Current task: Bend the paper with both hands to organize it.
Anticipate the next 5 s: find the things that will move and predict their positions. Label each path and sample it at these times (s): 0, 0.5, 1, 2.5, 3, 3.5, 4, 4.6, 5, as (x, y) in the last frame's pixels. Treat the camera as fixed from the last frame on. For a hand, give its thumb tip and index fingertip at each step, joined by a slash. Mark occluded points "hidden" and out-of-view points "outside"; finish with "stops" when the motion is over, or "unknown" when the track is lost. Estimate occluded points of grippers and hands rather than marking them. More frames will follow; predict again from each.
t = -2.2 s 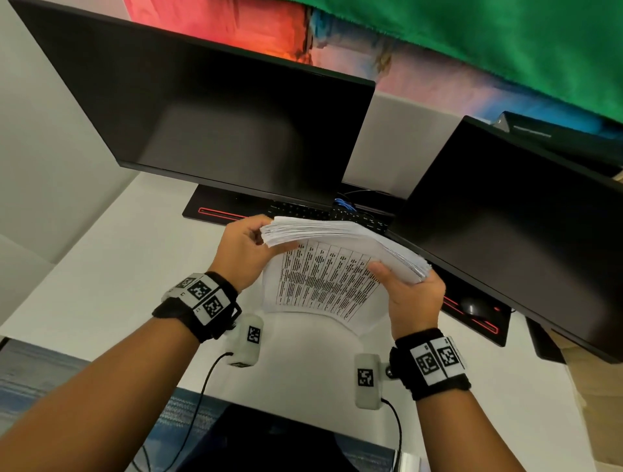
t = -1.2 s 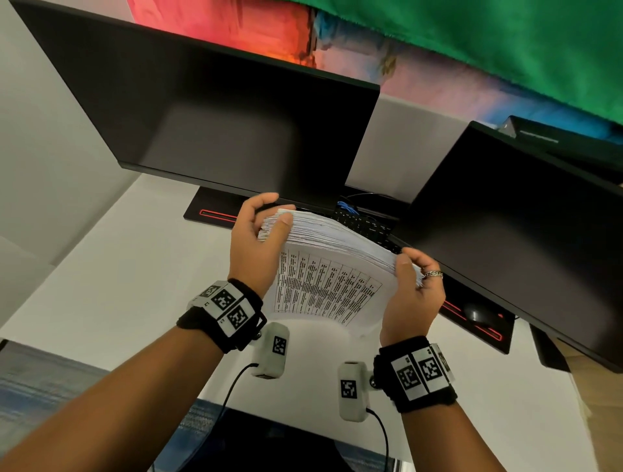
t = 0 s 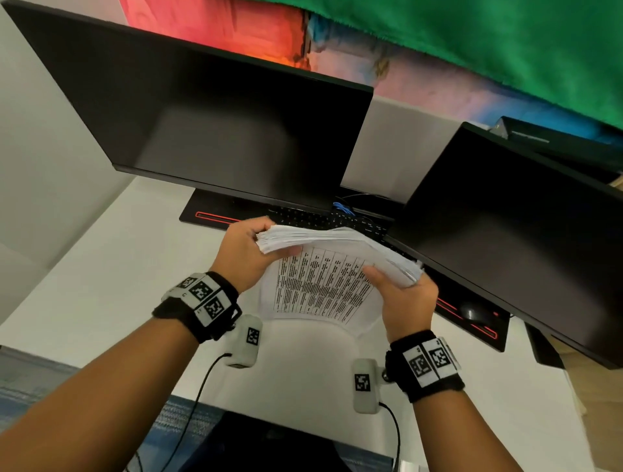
stack of printed white paper: (329, 277) (326, 279) (329, 244) (340, 287) (353, 294) (354, 291) (356, 281) (350, 276) (346, 244)
left hand: (300, 251)/(290, 239) (299, 260)/(295, 243) (306, 225)/(296, 222) (303, 275)/(290, 251) (298, 257)/(288, 238) (288, 235)/(296, 221) (338, 251)/(326, 243) (261, 266)/(247, 235) (287, 252)/(282, 243)
right hand: (365, 273)/(378, 260) (358, 278)/(369, 262) (361, 242)/(418, 189) (370, 297)/(384, 283) (395, 282)/(412, 264) (423, 267)/(420, 259) (412, 266)/(419, 257) (391, 271)/(396, 254) (384, 273)/(397, 258)

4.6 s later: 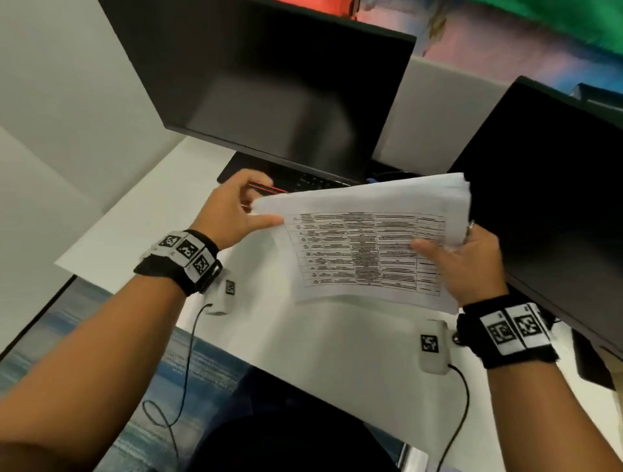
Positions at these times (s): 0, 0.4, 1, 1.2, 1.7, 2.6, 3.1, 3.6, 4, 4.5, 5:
stack of printed white paper: (368, 243) (369, 210) (364, 259) (366, 257) (368, 257) (362, 254) (361, 253) (369, 250) (368, 255) (366, 251) (365, 250)
left hand: (280, 223)/(270, 192) (307, 212)/(303, 203) (310, 240)/(304, 220) (303, 217)/(300, 205) (303, 214)/(300, 207) (301, 211)/(296, 203) (295, 208)/(297, 203) (313, 230)/(304, 222) (310, 224)/(299, 200) (307, 203)/(307, 194) (303, 196)/(313, 200)
right hand: (412, 243)/(421, 225) (406, 245)/(422, 231) (411, 268)/(450, 248) (424, 263)/(433, 255) (424, 269)/(424, 268) (434, 256)/(447, 249) (433, 261)/(454, 243) (413, 268)/(439, 256) (420, 267)/(459, 252) (425, 271)/(419, 257) (422, 265)/(428, 251)

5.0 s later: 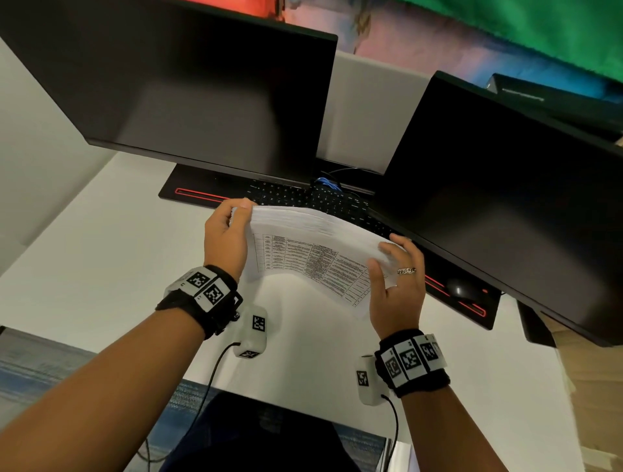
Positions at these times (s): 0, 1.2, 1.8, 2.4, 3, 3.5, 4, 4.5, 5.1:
stack of printed white paper: (317, 253) (317, 255) (326, 254) (317, 269) (322, 268) (324, 265) (326, 275) (330, 252) (326, 214)
left hand: (247, 206)/(259, 209) (250, 202)/(251, 191) (280, 247)/(263, 235) (243, 229)/(253, 224) (246, 224)/(263, 223) (276, 244)/(259, 218) (284, 271)/(274, 256) (279, 241)/(273, 215) (276, 210)/(276, 207)
right hand: (374, 261)/(378, 246) (399, 245)/(399, 233) (376, 262)/(401, 250) (402, 254)/(401, 247) (410, 259)/(406, 246) (368, 271)/(402, 245) (365, 283)/(386, 260) (368, 234)/(379, 225) (357, 231)/(368, 212)

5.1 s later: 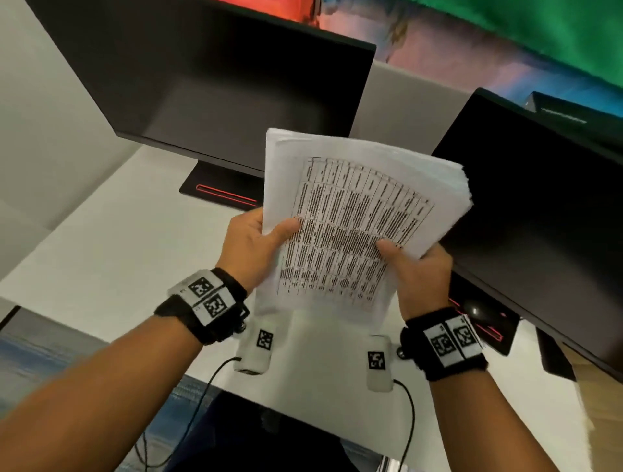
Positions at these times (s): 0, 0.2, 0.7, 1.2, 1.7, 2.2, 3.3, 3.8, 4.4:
stack of printed white paper: (349, 226) (352, 233) (343, 274) (346, 270) (348, 261) (340, 265) (350, 265) (345, 257) (339, 263)
left hand: (298, 218)/(298, 214) (301, 241)/(298, 232) (309, 266)/(297, 242) (285, 212)/(296, 197) (327, 252)/(297, 199) (308, 238)/(301, 219) (316, 268)/(313, 240) (312, 256)/(311, 234) (302, 249)/(289, 233)
right hand: (378, 245)/(391, 226) (376, 261)/(402, 244) (371, 288)/(402, 267) (425, 257)/(436, 243) (402, 260)/(434, 234) (373, 267)/(386, 250) (386, 265)/(442, 239) (369, 269)/(446, 236) (362, 283)/(394, 269)

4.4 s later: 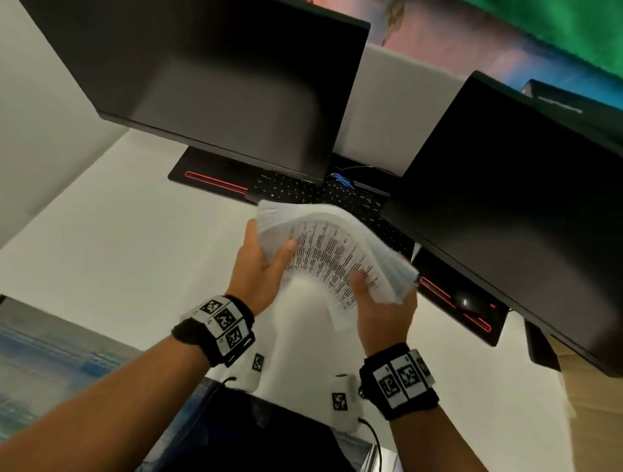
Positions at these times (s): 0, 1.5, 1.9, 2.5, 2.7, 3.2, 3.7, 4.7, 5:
stack of printed white paper: (329, 251) (333, 239) (312, 254) (325, 231) (339, 242) (332, 275) (332, 277) (328, 278) (332, 270)
left hand: (292, 237)/(279, 221) (343, 221)/(324, 222) (273, 222)/(266, 218) (263, 224)/(254, 210) (278, 238)/(264, 217) (261, 226)/(270, 231) (249, 229)/(273, 220) (279, 270)/(273, 259) (272, 258)/(266, 239)
right hand: (353, 272)/(385, 258) (371, 232)/(378, 222) (368, 272)/(372, 259) (382, 254)/(398, 239) (385, 274)/(416, 256) (408, 277)/(412, 269) (423, 274)/(424, 264) (378, 293)/(393, 282) (388, 272)/(395, 261)

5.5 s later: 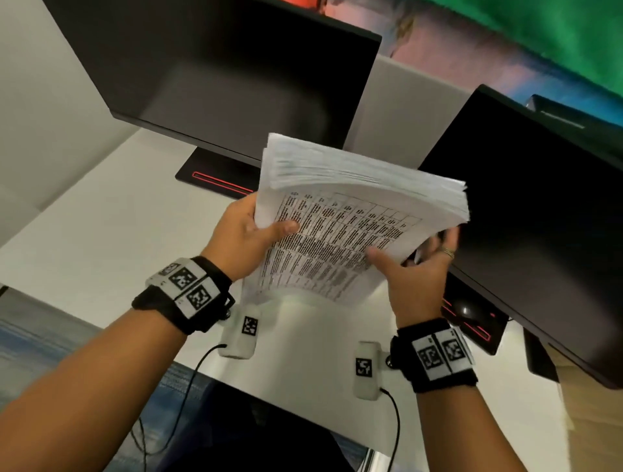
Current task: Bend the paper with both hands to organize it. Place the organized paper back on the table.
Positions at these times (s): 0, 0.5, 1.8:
stack of printed white paper: (343, 222) (323, 255) (195, 250)
left hand: (298, 222)/(296, 203) (283, 252)/(273, 241) (151, 220)/(157, 211)
right hand: (367, 250)/(429, 219) (344, 281)/(362, 269) (235, 258)/(239, 263)

